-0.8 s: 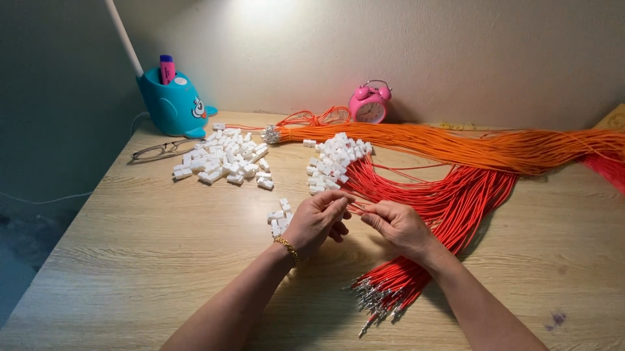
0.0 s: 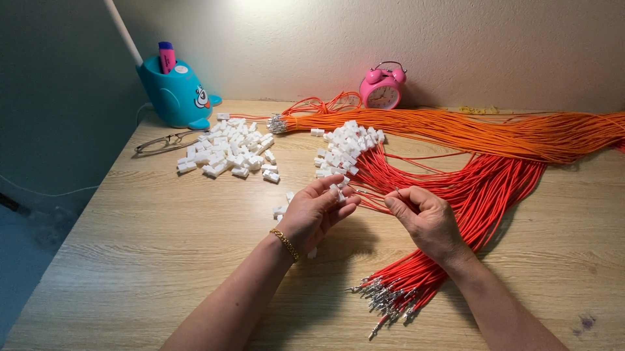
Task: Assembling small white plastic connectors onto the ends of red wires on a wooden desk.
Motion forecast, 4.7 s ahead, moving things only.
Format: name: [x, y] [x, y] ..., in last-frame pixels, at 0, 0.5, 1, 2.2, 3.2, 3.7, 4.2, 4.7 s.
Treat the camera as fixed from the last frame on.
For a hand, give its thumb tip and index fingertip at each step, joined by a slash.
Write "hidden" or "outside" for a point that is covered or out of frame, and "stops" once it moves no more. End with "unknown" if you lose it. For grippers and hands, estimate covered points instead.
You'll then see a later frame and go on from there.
small white plastic connector: [338, 192] [340, 191] [342, 189] [344, 191] [350, 197] [353, 198] [360, 204] [341, 195]
red wire with metal terminal: [383, 199] [382, 198] [391, 196] [378, 203] [380, 203] [378, 203] [377, 207] [367, 203]
left hand: [337, 188]/[343, 177] [338, 188]/[343, 177] [333, 182]/[339, 172] [340, 177]/[341, 191] [345, 183]/[352, 187] [349, 184]/[355, 189] [357, 191]/[360, 196] [310, 163]/[309, 154]
right hand: [383, 198]/[385, 197] [383, 200]/[387, 197] [392, 193]/[391, 198] [385, 201]/[390, 196] [386, 204]/[386, 197] [384, 203]/[387, 199] [381, 206]/[384, 201] [408, 184]/[402, 175]

